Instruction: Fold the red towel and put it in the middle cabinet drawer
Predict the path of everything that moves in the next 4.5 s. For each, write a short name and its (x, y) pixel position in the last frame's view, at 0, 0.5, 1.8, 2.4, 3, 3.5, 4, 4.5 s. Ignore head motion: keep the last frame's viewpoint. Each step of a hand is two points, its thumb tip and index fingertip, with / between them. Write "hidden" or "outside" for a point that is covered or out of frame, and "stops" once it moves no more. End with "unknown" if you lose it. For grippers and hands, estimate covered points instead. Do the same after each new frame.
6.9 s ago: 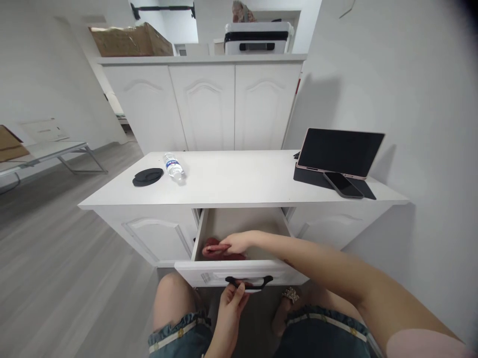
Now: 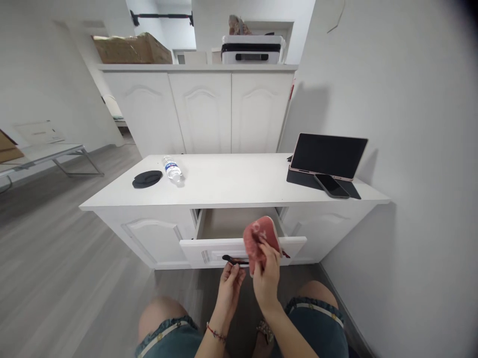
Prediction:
red towel: (261, 243) (299, 248) (263, 286) (257, 302) (259, 314) (259, 315) (263, 308) (264, 306)
white drawer with black handle: (242, 255) (242, 253) (239, 221) stops
white drawer with black handle: hidden hidden (240, 243) (240, 243) (238, 243) (238, 247) (238, 259) (240, 274)
left hand: (239, 266)/(237, 261) (237, 260)/(237, 260) (237, 225)/(233, 230) (232, 239)/(232, 244) (231, 258)/(231, 245) (231, 266)/(233, 251) (231, 276)/(234, 263) (231, 293)/(236, 279)
right hand: (261, 260)/(258, 245) (298, 255)/(303, 248) (267, 279)/(266, 277) (261, 295)/(262, 291) (263, 309)/(263, 304) (264, 309)/(262, 303) (267, 303)/(267, 297) (270, 302)/(268, 297)

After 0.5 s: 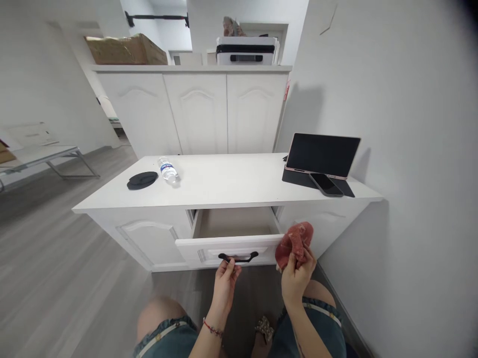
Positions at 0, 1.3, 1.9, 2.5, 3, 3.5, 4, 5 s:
red towel: (294, 246) (259, 284) (254, 301) (256, 312) (256, 313) (260, 307) (261, 305) (253, 279)
white drawer with black handle: (238, 253) (235, 221) stops
white drawer with black handle: hidden (237, 242) (237, 242) (235, 243) (235, 246) (235, 259) (237, 274) (238, 300)
left hand: (233, 260)/(233, 260) (233, 225)/(229, 230) (229, 239)/(229, 244) (229, 258)/(228, 245) (229, 265)/(230, 250) (228, 276)/(231, 263) (229, 293)/(233, 279) (235, 308)/(237, 312)
right hand: (293, 253)/(298, 246) (263, 278)/(263, 275) (257, 294)/(259, 290) (260, 308)/(260, 302) (261, 308)/(259, 302) (264, 301)/(263, 296) (266, 300)/(265, 296) unknown

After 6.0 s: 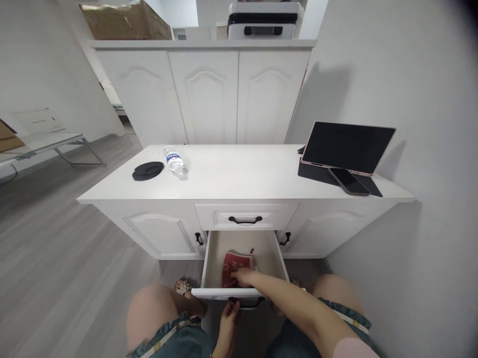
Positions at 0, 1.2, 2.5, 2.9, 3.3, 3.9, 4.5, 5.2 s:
red towel: (237, 267) (228, 243) (255, 246) (254, 261) (238, 269) (235, 258) (282, 265) (273, 269)
white drawer with black handle: (246, 296) (247, 293) (245, 294) (245, 296) (245, 296) (246, 291) (245, 280) (245, 273)
left hand: (239, 302)/(237, 309) (239, 298)/(237, 305) (239, 299)/(237, 301) (239, 299)/(237, 302) (241, 300)/(238, 307) (241, 295)/(240, 303) (239, 285)/(237, 290) (240, 276)/(240, 278)
right hand: (237, 286)/(230, 281) (230, 254)/(221, 249) (261, 255)/(252, 248) (260, 276)/(250, 271) (245, 281)/(240, 280) (243, 260)/(235, 256) (292, 279)/(289, 263) (261, 281)/(265, 266)

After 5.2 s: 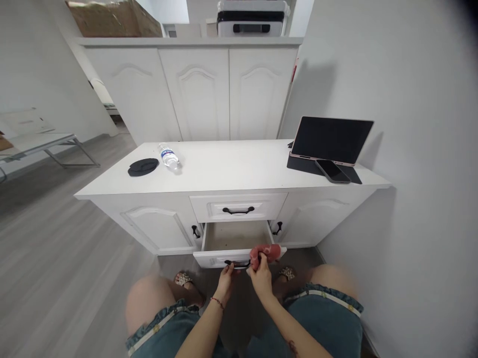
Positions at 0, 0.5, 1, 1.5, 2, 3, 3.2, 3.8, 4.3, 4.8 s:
red towel: (265, 255) (236, 253) (233, 259) (230, 264) (257, 262) (229, 269) (230, 267) (233, 263) (254, 260) hidden
right hand: (254, 266)/(258, 253) (234, 272)/(227, 255) unknown

